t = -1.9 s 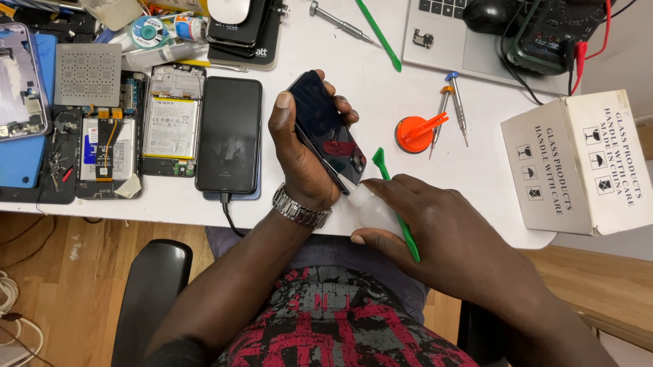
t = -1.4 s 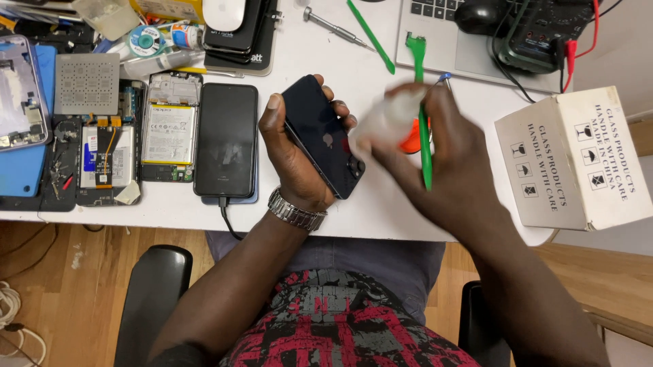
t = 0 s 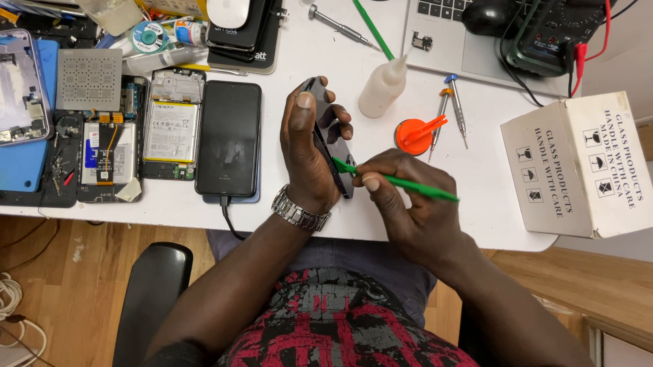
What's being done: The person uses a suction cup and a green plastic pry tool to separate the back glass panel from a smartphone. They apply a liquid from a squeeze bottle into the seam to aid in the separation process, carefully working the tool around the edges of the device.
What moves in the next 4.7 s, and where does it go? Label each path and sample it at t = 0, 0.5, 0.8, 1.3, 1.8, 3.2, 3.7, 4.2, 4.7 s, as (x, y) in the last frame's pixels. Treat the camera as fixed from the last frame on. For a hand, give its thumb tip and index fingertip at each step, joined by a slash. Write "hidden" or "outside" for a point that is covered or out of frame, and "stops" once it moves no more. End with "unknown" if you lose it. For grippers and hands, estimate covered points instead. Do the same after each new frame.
dark blue iPhone: (331, 138) (334, 138) (335, 139) (336, 139) (336, 139) (338, 140) (343, 145) (363, 135) (369, 131)
green plastic pry tool: (396, 181) (403, 166) (401, 165) (406, 167) (404, 178) (407, 200) (410, 168) (403, 161) (392, 161)
left hand: (307, 99)/(326, 83) (310, 98)/(333, 88) (310, 97)/(335, 89) (314, 98)/(336, 87) (306, 98)/(332, 85) (305, 97)/(335, 84) (288, 103)/(353, 89) (327, 94)/(353, 75) (373, 103)/(346, 90)
right hand: (370, 178)/(359, 175) (379, 163)/(362, 158) (376, 161)/(362, 158) (381, 163)/(369, 162) (380, 173)/(367, 178) (379, 192)/(368, 196) (355, 202)/(393, 143) (352, 187)/(388, 139) (359, 169)/(382, 147)

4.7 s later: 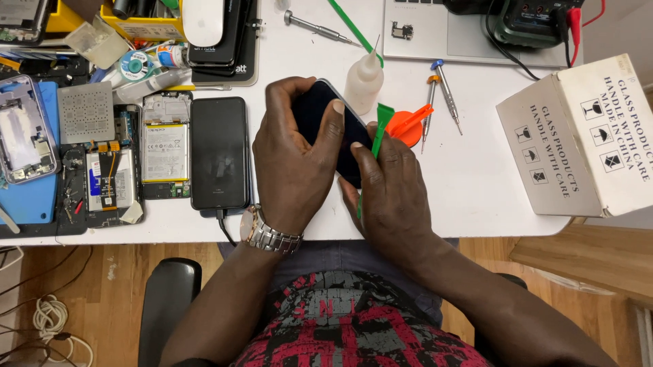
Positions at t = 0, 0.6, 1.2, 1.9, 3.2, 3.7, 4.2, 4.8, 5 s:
dark blue iPhone: (342, 131) (342, 153) (337, 157) (337, 161) stops
green plastic pry tool: (372, 158) (442, 136) (402, 111) (399, 108) (432, 175) (432, 177) (431, 179) stops
left hand: (337, 103)/(313, 93) (337, 102)/(316, 105) (335, 102)/(321, 106) (332, 103)/(322, 106) (342, 109)/(322, 113) stops
right hand: (341, 169)/(358, 145) (415, 136)/(393, 134) (362, 122)/(352, 116) (359, 121)/(351, 123) (395, 182)/(384, 181) (396, 184)/(384, 182) (394, 186)/(383, 186) (398, 189)/(386, 189) (399, 191)/(387, 191)

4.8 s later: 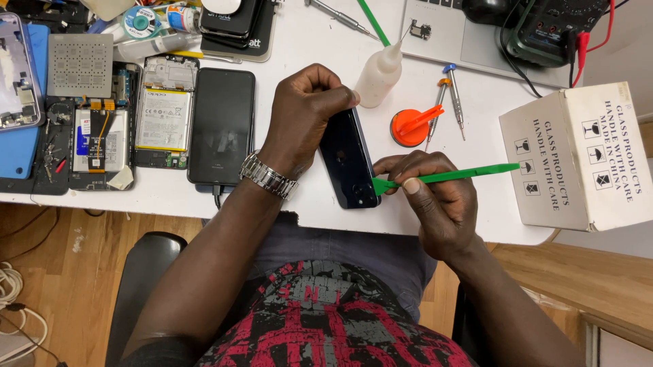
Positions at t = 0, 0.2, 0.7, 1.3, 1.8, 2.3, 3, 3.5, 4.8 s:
dark blue iPhone: (347, 151) (346, 152) (345, 152) (344, 147) (346, 139) (349, 148) (341, 144) (339, 142) (323, 112)
green plastic pry tool: (447, 176) (447, 178) (450, 183) (443, 178) (441, 177) (437, 158) (440, 198) (444, 199) (455, 162)
left hand: (358, 98)/(339, 99) (357, 98)/(338, 99) (356, 97)/(337, 99) (355, 91)/(338, 91) (346, 102)/(337, 87) (354, 115)/(350, 99) (340, 102)/(330, 93) (348, 83)/(336, 83) (255, 74)/(326, 56)
right hand: (410, 180)/(397, 181) (411, 183)/(398, 182) (412, 188)/(399, 189) (406, 184)/(395, 179) (401, 180)/(391, 176) (397, 163)/(386, 162) (401, 196)/(391, 191) (407, 194)/(401, 188) (430, 152)/(422, 144)

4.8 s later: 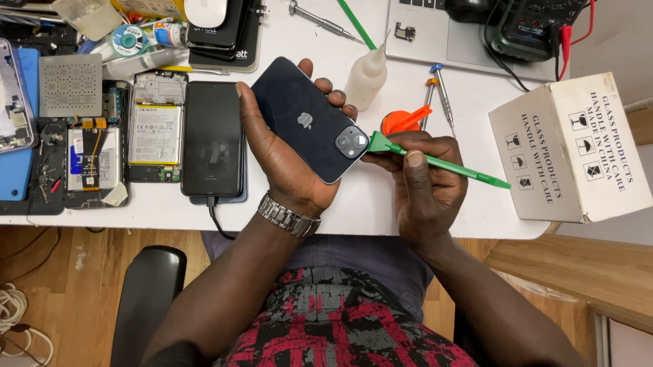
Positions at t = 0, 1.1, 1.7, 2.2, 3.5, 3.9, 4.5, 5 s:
dark blue iPhone: (308, 120) (308, 118) (309, 118) (308, 117) (302, 180) (298, 159) (301, 132) (311, 126)
green plastic pry tool: (439, 163) (409, 194) (401, 205) (402, 212) (332, 207) stops
left hand: (238, 87)/(308, 65) (241, 89)/(304, 63) (241, 89)/(304, 63) (239, 84)/(300, 61) (299, 99)/(320, 80) (237, 135)/(325, 105) (273, 125)/(314, 108) (240, 99)/(337, 83)
right hand: (415, 155)/(408, 147) (384, 180)/(385, 171) (377, 189)/(378, 177) (379, 194)/(378, 186) (322, 154)/(299, 140) (324, 185)/(319, 120) (316, 191)/(318, 114) (316, 183)/(341, 126)

